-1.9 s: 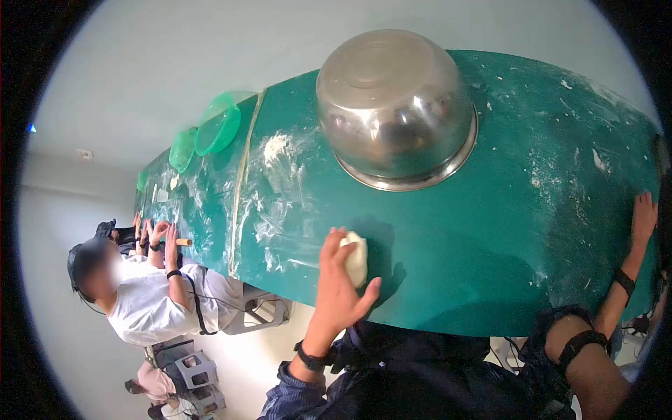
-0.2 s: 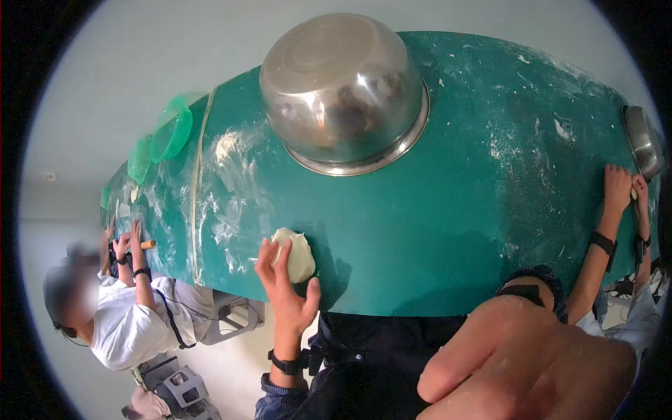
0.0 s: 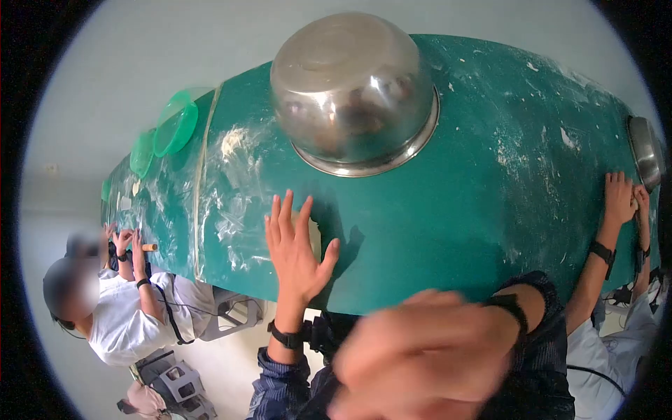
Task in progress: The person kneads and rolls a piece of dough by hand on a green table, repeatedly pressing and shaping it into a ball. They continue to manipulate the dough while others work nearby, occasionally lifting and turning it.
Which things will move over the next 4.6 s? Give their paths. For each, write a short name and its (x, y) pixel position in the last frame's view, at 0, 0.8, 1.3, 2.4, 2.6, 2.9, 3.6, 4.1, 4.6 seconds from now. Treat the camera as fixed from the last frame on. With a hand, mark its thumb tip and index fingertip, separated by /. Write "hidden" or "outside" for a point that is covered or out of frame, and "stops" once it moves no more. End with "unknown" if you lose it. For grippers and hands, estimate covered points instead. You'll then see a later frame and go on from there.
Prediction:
pale dough ball: (311, 241) (296, 239) (304, 267) (476, 211) (475, 220) (473, 223) (476, 204) (478, 250) (452, 201)
left hand: (335, 240)/(308, 199) (304, 219)/(286, 206) (327, 280)/(307, 245) (415, 234)/(422, 227) (416, 212)/(416, 216) (411, 215)/(409, 221) (418, 223)/(414, 228) stops

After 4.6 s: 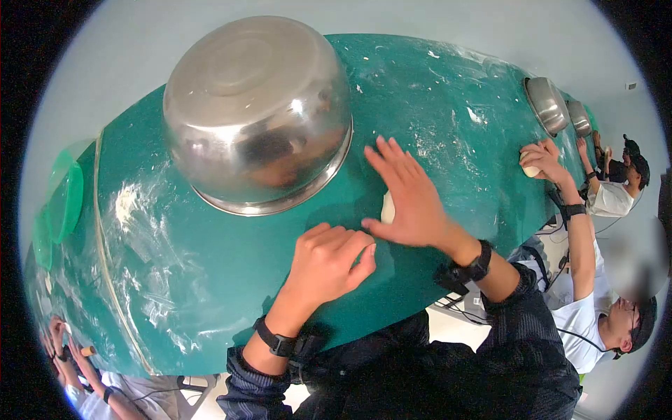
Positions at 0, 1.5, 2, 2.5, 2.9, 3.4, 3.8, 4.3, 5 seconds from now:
pale dough ball: (393, 210) (389, 274) (421, 218) (434, 274) (403, 245) (441, 239) (431, 257) (388, 206) (404, 214)
right hand: (368, 219)/(372, 149) (368, 292)/(371, 260) (408, 200)/(419, 185) (422, 302)/(430, 265) (383, 259)/(384, 202) (436, 224)/(444, 192) (418, 262)/(428, 239) (367, 215)/(378, 172) (390, 227)/(398, 194)

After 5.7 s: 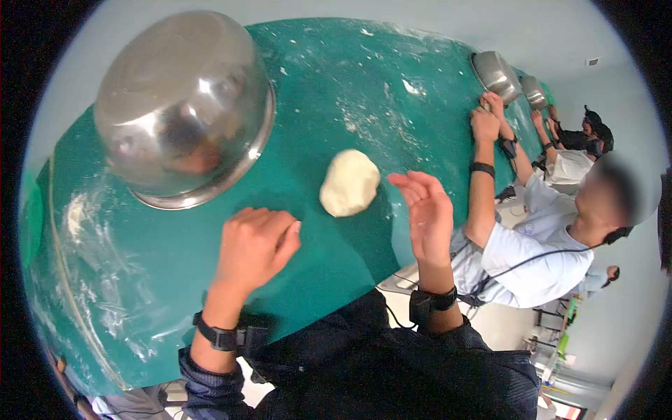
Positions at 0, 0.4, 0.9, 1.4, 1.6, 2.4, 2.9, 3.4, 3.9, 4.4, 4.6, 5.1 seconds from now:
pale dough ball: (350, 183) (342, 178) (350, 226) (318, 237) (336, 209) (358, 240) (326, 181) (334, 211) (296, 186) (302, 180) (319, 183) (361, 222)
left hand: (293, 227)/(286, 230) (295, 227)/(286, 230) (299, 227)/(286, 233) (293, 227)/(284, 230) (294, 226)/(285, 231) (297, 226)/(282, 232) (282, 217)/(284, 215) (284, 220)/(287, 218) (270, 207)/(270, 209) (276, 214)/(278, 215) (275, 213)/(276, 215) (284, 219)/(283, 222)
right hand: (438, 181)/(407, 166) (393, 132)/(366, 111) (340, 213)/(351, 177) (303, 242)/(304, 211) (313, 186)/(313, 183) (336, 277)/(347, 241) (305, 174)/(309, 122) (360, 261)/(365, 224) (280, 200)/(280, 139) (294, 194)/(295, 168) (300, 196)/(312, 164) (351, 275)/(373, 212)

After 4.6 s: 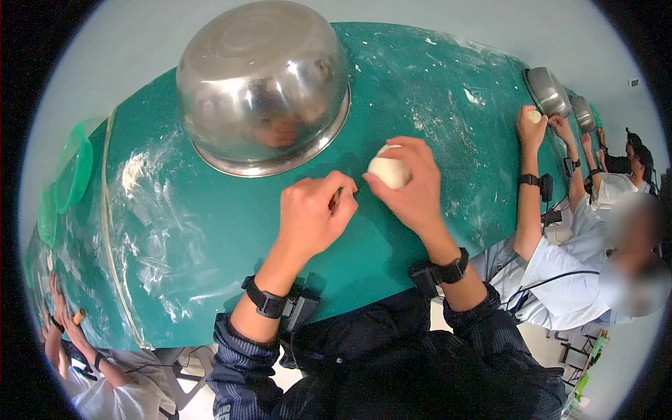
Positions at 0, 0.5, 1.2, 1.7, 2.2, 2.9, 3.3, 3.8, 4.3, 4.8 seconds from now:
pale dough ball: (390, 169) (425, 209) (406, 155) (407, 166) (414, 194) (385, 188) (391, 192) (418, 232) (398, 176) (404, 192)
left hand: (347, 190)/(348, 192) (355, 196)/(354, 199) (353, 195)/(357, 195) (352, 195)/(354, 195) (350, 191)/(352, 194) (349, 188)/(349, 186) (346, 192)/(349, 190) (356, 201)/(357, 196) (345, 185)/(348, 181) (347, 187)/(350, 185)
right hand: (371, 180)/(385, 151) (410, 258)/(437, 201) (392, 122)/(391, 95) (423, 200)/(432, 168) (425, 201)/(433, 180) (365, 179)/(381, 121) (386, 200)/(381, 178) (383, 259)/(402, 212) (347, 155)/(341, 115) (413, 212)/(425, 187)

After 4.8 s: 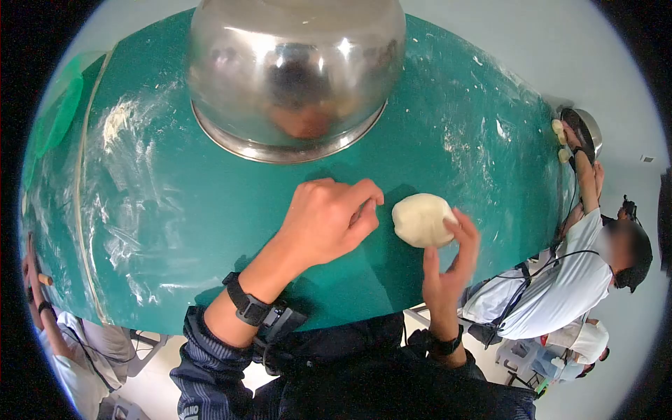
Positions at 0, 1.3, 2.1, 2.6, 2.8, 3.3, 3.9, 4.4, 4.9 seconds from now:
pale dough ball: (423, 220) (404, 225) (389, 196) (403, 225) (407, 253) (378, 219) (379, 227) (361, 241) (337, 234)
left hand: (368, 203)/(371, 202) (363, 204)/(365, 198) (357, 188)/(366, 184) (354, 189)/(358, 188) (356, 191)/(363, 190) (334, 165)/(341, 167) (338, 174)/(349, 179) (334, 175)/(344, 178) (325, 179)/(337, 182)
right hand: (426, 244)/(446, 222) (394, 241)/(401, 213) (368, 180)/(391, 121) (368, 251)/(388, 214) (385, 304)/(397, 279) (331, 233)/(341, 172) (373, 249)/(403, 204) (346, 276)/(350, 230) (320, 241)/(317, 211)

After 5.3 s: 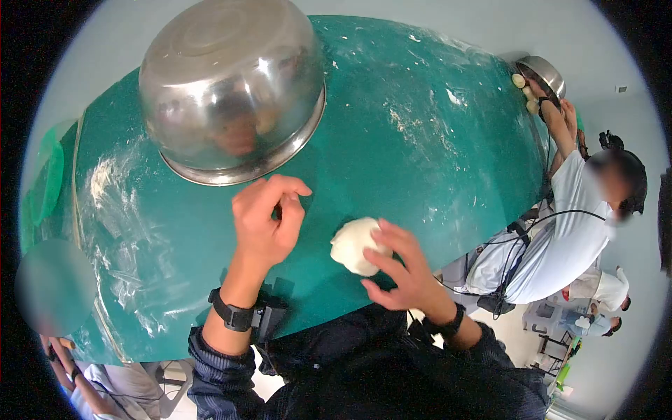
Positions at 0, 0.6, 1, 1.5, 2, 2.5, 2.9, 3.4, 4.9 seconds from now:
pale dough ball: (359, 247) (345, 222) (320, 226) (352, 247) (327, 288) (321, 242) (326, 259) (314, 245) (302, 226)
left hand: (290, 192)/(299, 193) (280, 182)/(286, 180) (267, 178)/(278, 180) (274, 181)/(284, 182) (285, 190)/(292, 189) (263, 178)/(272, 177) (278, 185)/(287, 184) (268, 184)/(279, 182) (244, 181)/(255, 178)
right hand: (364, 282)/(361, 253) (292, 267)/(281, 234) (302, 216)/(295, 203) (360, 271)/(356, 233) (312, 307)/(303, 278) (288, 200)/(289, 198) (332, 291)/(317, 247) (285, 293)/(268, 255) (302, 247)/(292, 189)

